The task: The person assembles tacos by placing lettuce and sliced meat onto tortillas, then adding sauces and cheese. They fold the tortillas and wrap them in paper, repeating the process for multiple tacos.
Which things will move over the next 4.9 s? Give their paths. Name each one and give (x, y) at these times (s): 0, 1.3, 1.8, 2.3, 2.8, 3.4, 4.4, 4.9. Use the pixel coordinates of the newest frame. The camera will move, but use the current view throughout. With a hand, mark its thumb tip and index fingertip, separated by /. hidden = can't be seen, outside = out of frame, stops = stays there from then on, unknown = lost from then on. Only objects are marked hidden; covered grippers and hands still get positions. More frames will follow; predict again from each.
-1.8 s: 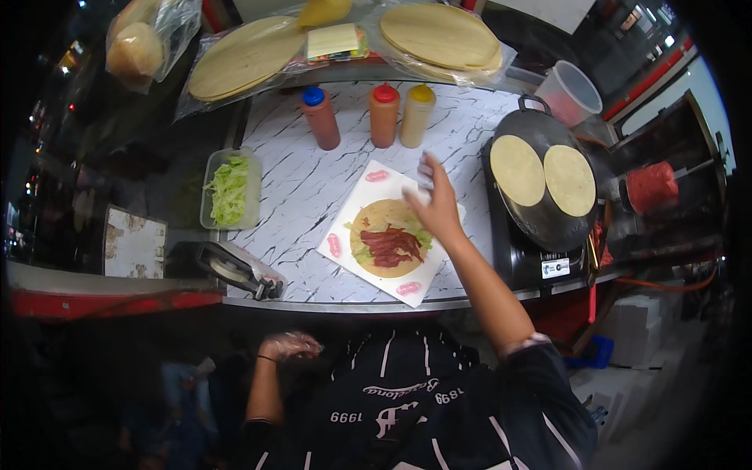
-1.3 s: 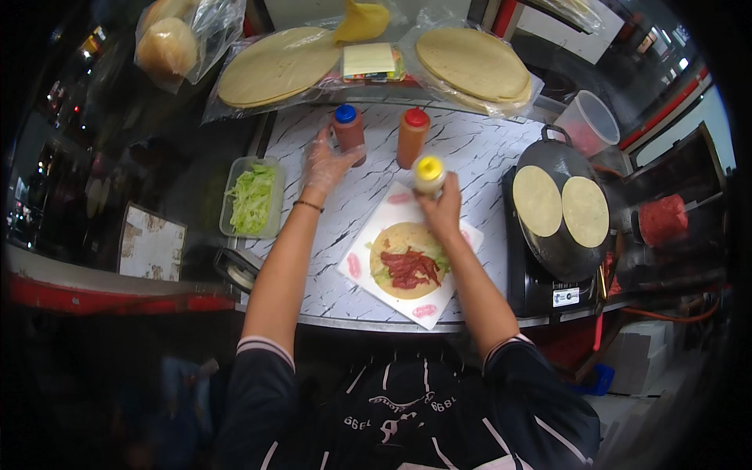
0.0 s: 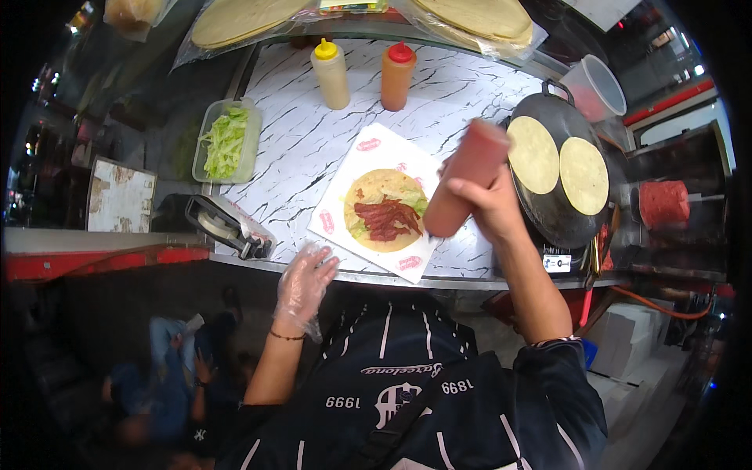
blue-capped dark red sauce bottle: (466, 179) (456, 74) stops
red-capped orange sauce bottle: (397, 76) (397, 76) (403, 70) (605, 162) (467, 186) (466, 193) (472, 210) (443, 163)
left hand: (304, 249)/(312, 238) (318, 233)/(322, 207) (324, 239)/(323, 205) stops
right hand: (447, 181)/(453, 155) (472, 81)/(454, 78) (377, 108)/(402, 86) (580, 146)/(593, 102) (457, 196)/(476, 169) (458, 206)/(478, 175) (462, 221)/(484, 193) (426, 177)/(446, 128)

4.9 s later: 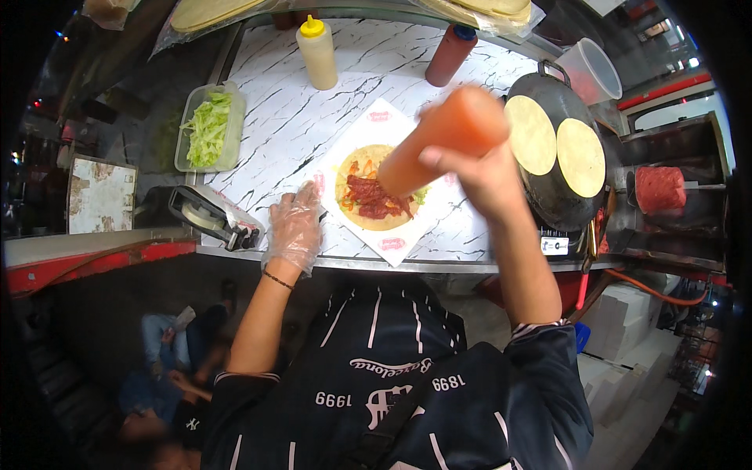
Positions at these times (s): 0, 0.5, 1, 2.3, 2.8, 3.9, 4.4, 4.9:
yellow-capped mayonnaise bottle: (316, 54) (316, 54) (310, 48) (467, 172) (467, 175) (445, 190) (407, 104) (325, 54)
red-capped orange sauce bottle: (442, 141) (389, 69) (389, 59) stops
right hand: (422, 156)/(442, 105) (386, 70)/(405, 64) (300, 96)/(320, 63) (467, 195)/(486, 160) (476, 187)/(492, 154) (444, 199)/(464, 167) (402, 90)/(418, 79) (341, 49)/(329, 51)

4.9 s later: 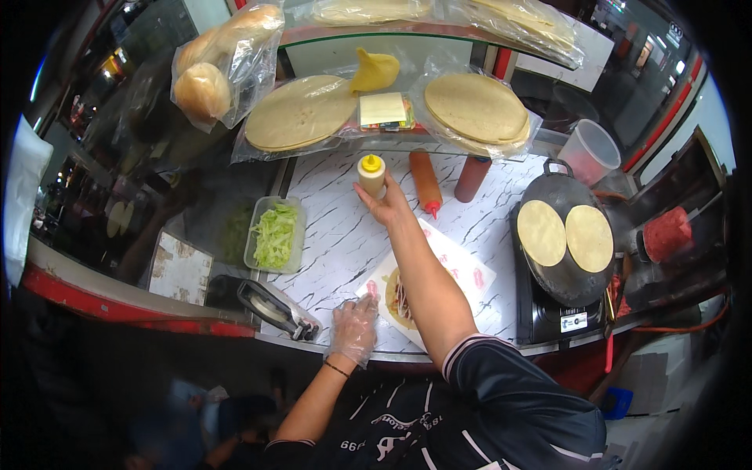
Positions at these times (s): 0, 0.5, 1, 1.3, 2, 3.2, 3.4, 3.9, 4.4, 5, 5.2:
cheese slice: (382, 108) (378, 108) (380, 209) (399, 306) (459, 340) (421, 315) (431, 336) (400, 338) (418, 341) (432, 336) (429, 334)
clear plastic cheese wrapper: (382, 108) (378, 108) (378, 210) (400, 310) (497, 345) (430, 321) (439, 341) (456, 331) (438, 353) (455, 361) (462, 359)
left hand: (369, 324)/(374, 302) (370, 322)/(378, 303) (362, 303)/(372, 290) (381, 321)/(383, 298) (445, 356)/(453, 343) (425, 322)/(437, 302) (440, 324)/(444, 311) (399, 340)/(404, 328) (416, 345)/(418, 326) (441, 338)/(444, 335) (435, 332)/(441, 328)
right hand: (384, 172)/(373, 173) (375, 134)/(377, 120) (402, 204)/(396, 206) (427, 316)/(409, 295) (484, 345)/(492, 340) (428, 299)/(428, 308) (430, 310)/(429, 318) (486, 291)/(478, 301) (452, 352)/(436, 320) (450, 357)/(457, 351) (450, 351)/(463, 348)

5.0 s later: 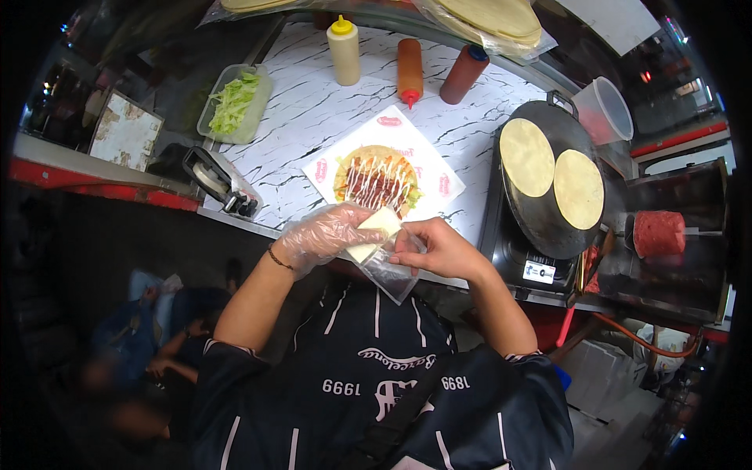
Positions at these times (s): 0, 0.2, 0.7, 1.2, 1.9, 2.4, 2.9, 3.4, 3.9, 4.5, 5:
wooden tongs: (580, 273) (580, 273) (580, 273) (580, 273) (580, 273) (580, 273) (580, 273) (580, 273) (580, 273) (580, 252) (592, 252)
cheese slice: (374, 233) (373, 231) (378, 223) (336, 187) (374, 187) stops
clear plastic cheese wrapper: (388, 264) (397, 266) (400, 264) (406, 257) (419, 281) (421, 308) hidden hidden hidden hidden hidden
left hand: (383, 236)/(389, 235) (379, 229)/(388, 227) (381, 214)/(387, 219) (347, 189)/(352, 181) (380, 233)/(391, 233) (346, 198)/(335, 160) (293, 294)/(294, 285) (307, 316)/(307, 308) (311, 180)/(313, 184) (317, 168)/(312, 173) (308, 166)/(304, 175)
right hand: (391, 263)/(400, 259) (391, 256)/(408, 256) (391, 251)/(404, 246) (411, 249)/(422, 249) (423, 280)/(403, 240) (426, 302)/(418, 278) (374, 292)/(374, 294) (375, 279)/(380, 279) (387, 298)/(388, 288) (571, 264)/(582, 269) (601, 286)/(607, 263)

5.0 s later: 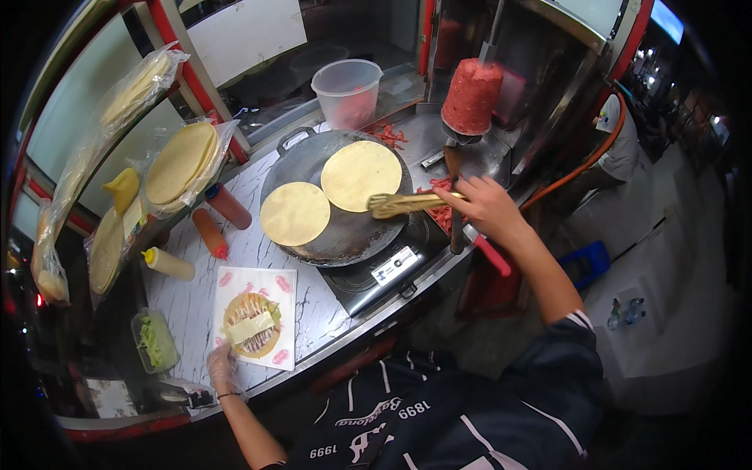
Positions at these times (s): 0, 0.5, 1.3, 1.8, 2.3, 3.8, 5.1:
wooden tongs: (414, 202) (392, 118) (301, 207) (337, 219) (466, 192) (419, 222) (419, 222)
tortilla filled with meat and lettuce: (253, 324) (253, 324) (253, 324) (253, 324) (255, 324) (252, 321) (263, 341)
plain round tortilla: (295, 214) (295, 214) (288, 199) (293, 206) stops
left hand: (226, 343)/(229, 351) (224, 346)/(227, 350) (229, 345)/(234, 355) (232, 342)/(236, 348) (240, 339)/(239, 336) (255, 321)/(252, 313) (276, 367)/(272, 347)
right hand: (463, 205)/(438, 189) (428, 137)/(422, 119) (347, 216)/(328, 200) (374, 233)/(372, 218) (476, 203)/(483, 192) (237, 299)/(249, 295) (289, 359)/(291, 351)

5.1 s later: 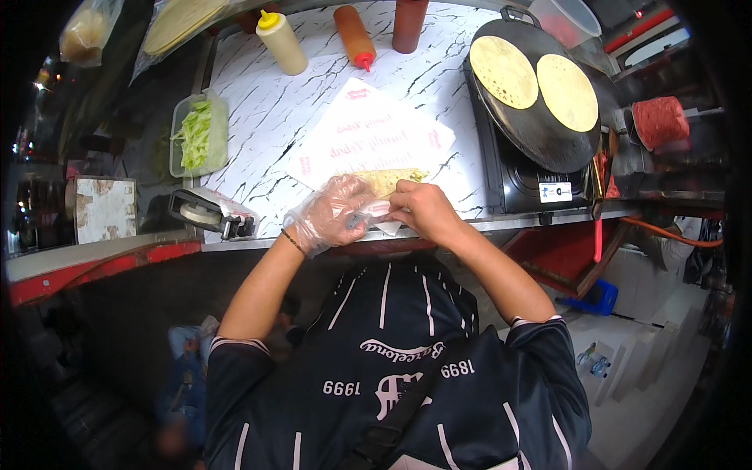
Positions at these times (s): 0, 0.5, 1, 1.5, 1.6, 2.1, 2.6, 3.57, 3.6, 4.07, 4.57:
left hand: (361, 220)/(373, 195) (352, 220)/(372, 193) (356, 217)/(368, 196) (357, 215)/(367, 196) (355, 215)/(366, 196) (363, 212)/(370, 199) (362, 205)/(371, 194) (362, 176)/(361, 168) (361, 175)/(360, 166) (354, 147)/(343, 145) (340, 175)/(331, 186)
right hand: (389, 218)/(397, 210) (389, 213)/(391, 204) (382, 217)/(397, 204) (385, 211)/(393, 204) (389, 209)/(391, 203) (390, 209)/(385, 202) (402, 221)/(399, 189) (383, 140)/(382, 126) (381, 143)/(379, 127) (374, 142)/(376, 134) (369, 157)/(362, 146)

